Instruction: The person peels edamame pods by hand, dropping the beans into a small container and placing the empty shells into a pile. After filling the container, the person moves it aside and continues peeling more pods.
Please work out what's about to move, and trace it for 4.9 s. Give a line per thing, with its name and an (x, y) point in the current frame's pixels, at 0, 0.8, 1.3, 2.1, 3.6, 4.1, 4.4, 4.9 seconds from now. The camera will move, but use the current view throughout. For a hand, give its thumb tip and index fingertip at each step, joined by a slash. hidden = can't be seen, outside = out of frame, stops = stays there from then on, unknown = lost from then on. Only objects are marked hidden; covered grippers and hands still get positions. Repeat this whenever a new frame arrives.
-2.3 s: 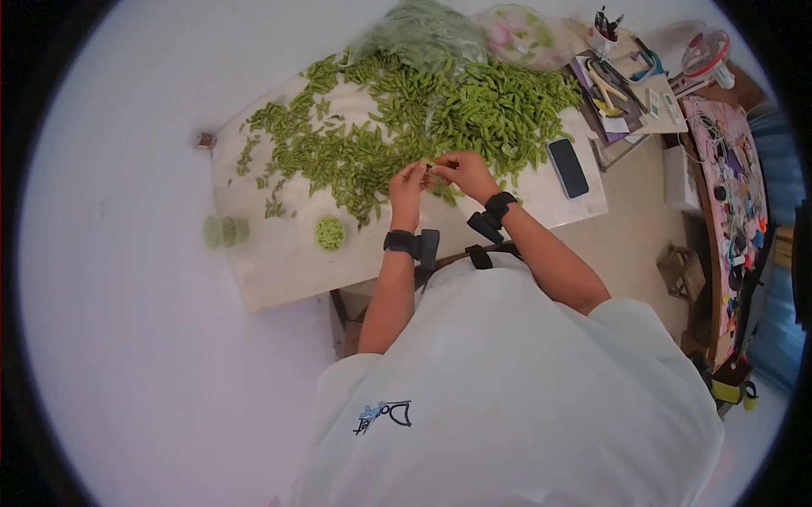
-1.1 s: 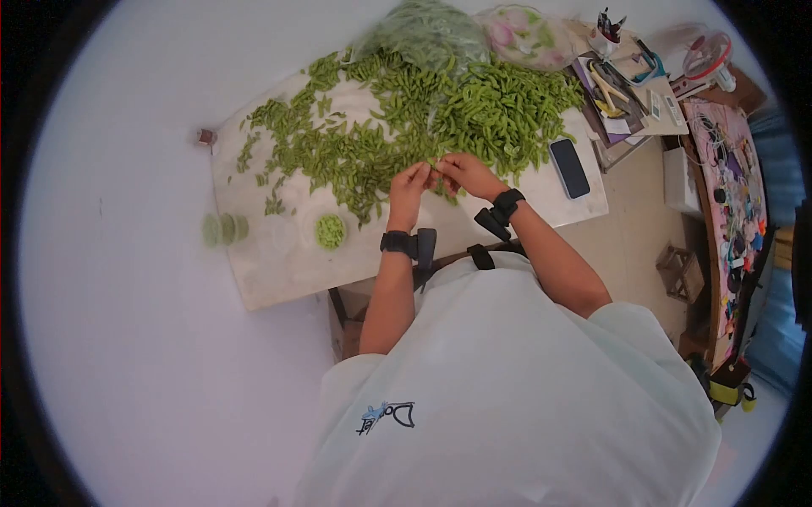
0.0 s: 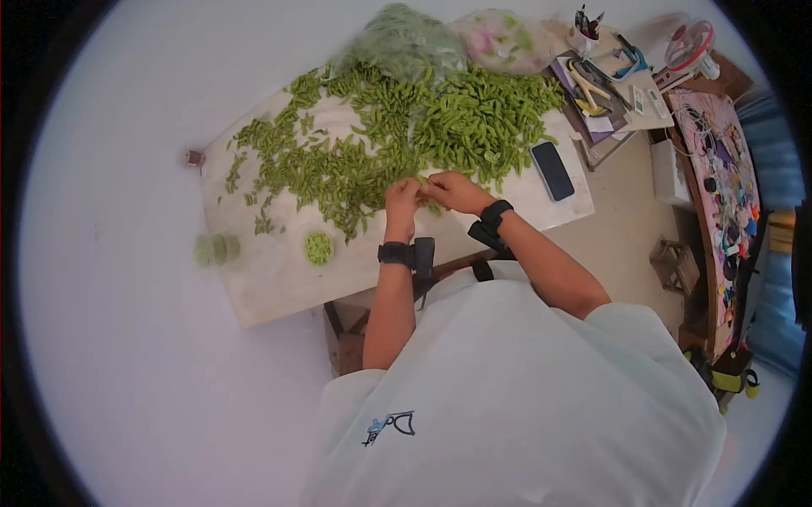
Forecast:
green edamame pod: (422, 183) (417, 175) (416, 172) (420, 180) (415, 181) (439, 183) hidden hidden
left hand: (415, 180)/(422, 186) (413, 172)/(417, 177) (412, 176)/(412, 171) (387, 187)/(395, 185) (394, 182)/(393, 196) (300, 244)/(303, 247) (301, 248)/(296, 243) (385, 185)/(384, 170)
right hand: (423, 187)/(434, 196) (422, 174)/(424, 187) (418, 171)/(432, 188) (421, 180)/(439, 196) (416, 179)/(430, 200) (442, 178)/(442, 187) (470, 136)/(466, 138) (455, 174)/(453, 176)

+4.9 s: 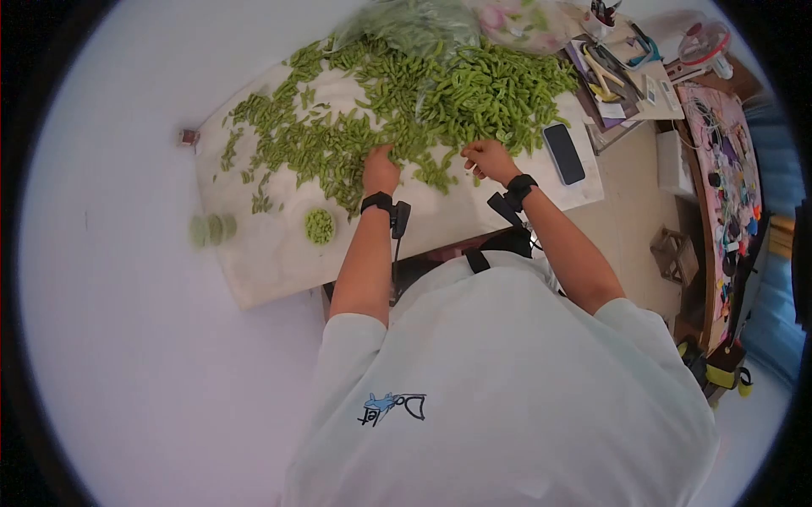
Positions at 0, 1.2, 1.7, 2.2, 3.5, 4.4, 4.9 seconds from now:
green edamame pod: hidden (419, 154) (423, 166) (428, 185) stops
left hand: (391, 162)/(390, 146) (417, 159)/(413, 153) (422, 171)/(423, 161) (426, 187)/(428, 186) (435, 192)/(432, 189) (427, 191)/(427, 182) (429, 190)/(428, 184)
right hand: (467, 152)/(464, 155) (429, 150)/(429, 157) (428, 165)/(433, 177) (435, 184)/(439, 199) (438, 190)/(443, 198) (453, 169)/(452, 158) (438, 191)/(433, 187)

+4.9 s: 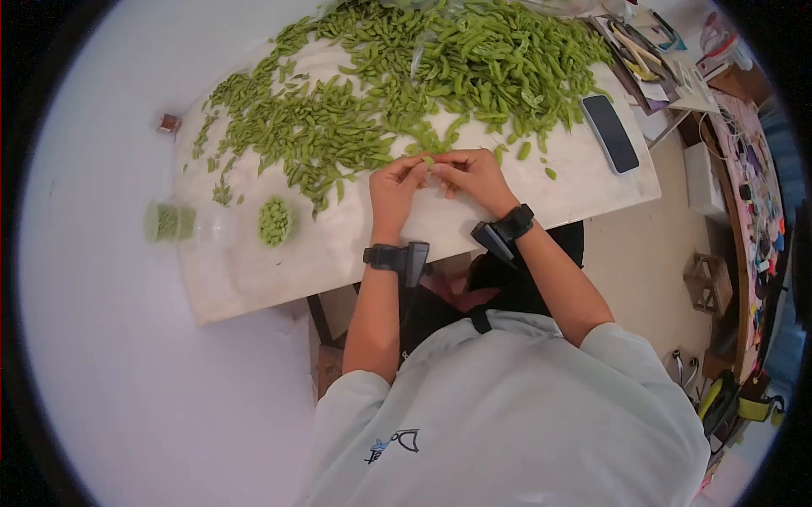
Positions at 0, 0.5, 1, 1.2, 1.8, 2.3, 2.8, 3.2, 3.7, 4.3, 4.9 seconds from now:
left hand: (424, 166)/(425, 158) (427, 170)/(428, 162) (427, 174)/(429, 164) (424, 177)/(427, 171) (426, 179)/(423, 177) (430, 176)/(432, 159) (434, 175)/(432, 159) (361, 183)/(365, 178) (264, 215)/(258, 207) (334, 137)/(334, 129) (407, 105)/(402, 90)
right hand: (438, 165)/(431, 162) (441, 162)/(445, 177) (440, 168)/(443, 179) (437, 171)/(440, 182) (436, 172)/(440, 188) (441, 164)/(449, 180) (441, 158)/(448, 173) (444, 163)/(445, 176) (491, 121)/(483, 107) (472, 128)/(466, 124) (467, 151)/(457, 145)

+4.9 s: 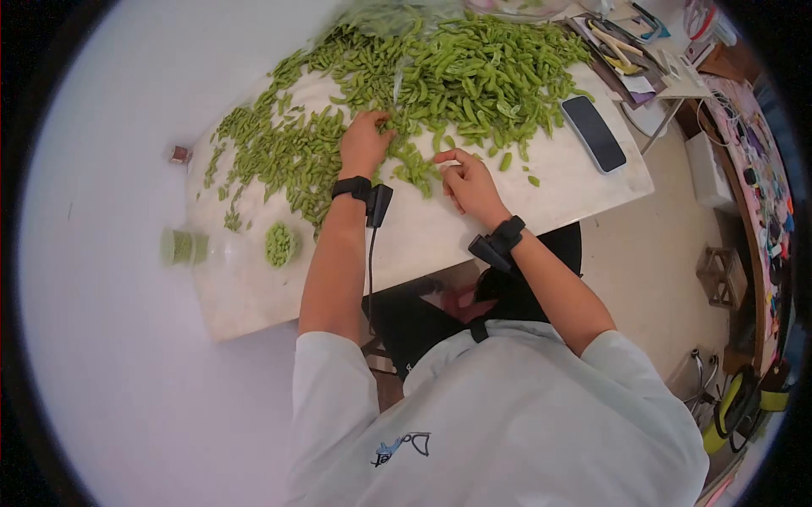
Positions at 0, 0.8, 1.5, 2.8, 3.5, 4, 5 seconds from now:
green edamame pod: (386, 123) (412, 170) (419, 180) (406, 172) (414, 180) stops
left hand: (391, 129)/(385, 116) (413, 177)/(411, 164) (413, 177)/(412, 184) (400, 179)/(400, 171) (408, 183)/(411, 179) (406, 188)/(409, 183) (406, 187)/(408, 188)
right hand: (446, 168)/(437, 163) (421, 170)/(425, 189) (424, 179)/(434, 193) (421, 166)/(416, 164) (422, 181)/(417, 182) (419, 188)/(414, 185) (417, 193)/(418, 192)

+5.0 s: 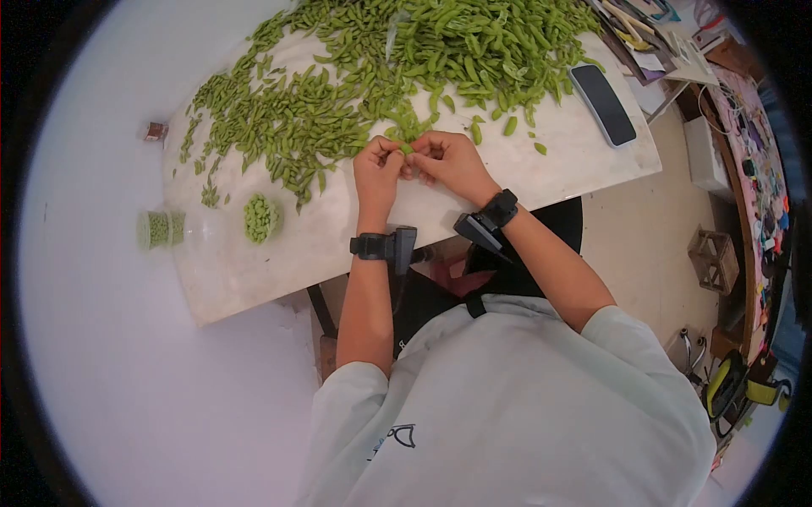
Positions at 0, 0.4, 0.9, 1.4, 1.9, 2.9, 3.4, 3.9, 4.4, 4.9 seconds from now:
left hand: (400, 151)/(402, 151) (405, 143)/(403, 146) (399, 147)/(397, 155) (396, 148)/(395, 159) (400, 147)/(399, 160) (404, 146)/(404, 148) (401, 147)/(399, 143) (409, 152)/(408, 144) (405, 159)/(408, 143) (385, 153)/(387, 143)

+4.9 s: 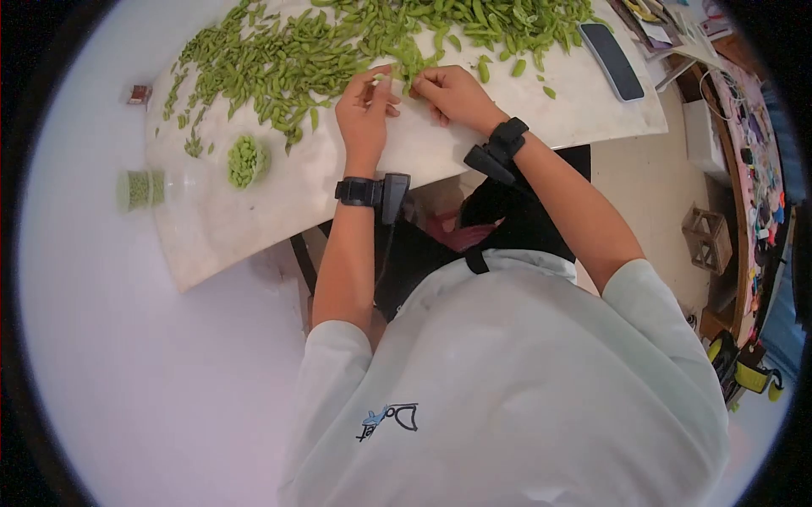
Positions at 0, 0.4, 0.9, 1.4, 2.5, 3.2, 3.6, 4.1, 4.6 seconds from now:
left hand: (388, 81)/(390, 73) (374, 77)/(382, 73) (301, 100)/(298, 93) (236, 162)/(224, 151) (395, 92)/(379, 68) (417, 86)/(415, 88) (412, 77)/(410, 89) (409, 82)/(405, 75) (409, 79)/(406, 76)
right hand: (417, 81)/(422, 101) (421, 82)/(424, 100) (468, 41)/(457, 28) (451, 51)/(439, 47) (416, 73)/(412, 75) (425, 72)/(424, 74) (426, 72)/(427, 75) (419, 73)/(422, 83) (419, 74)/(420, 91)

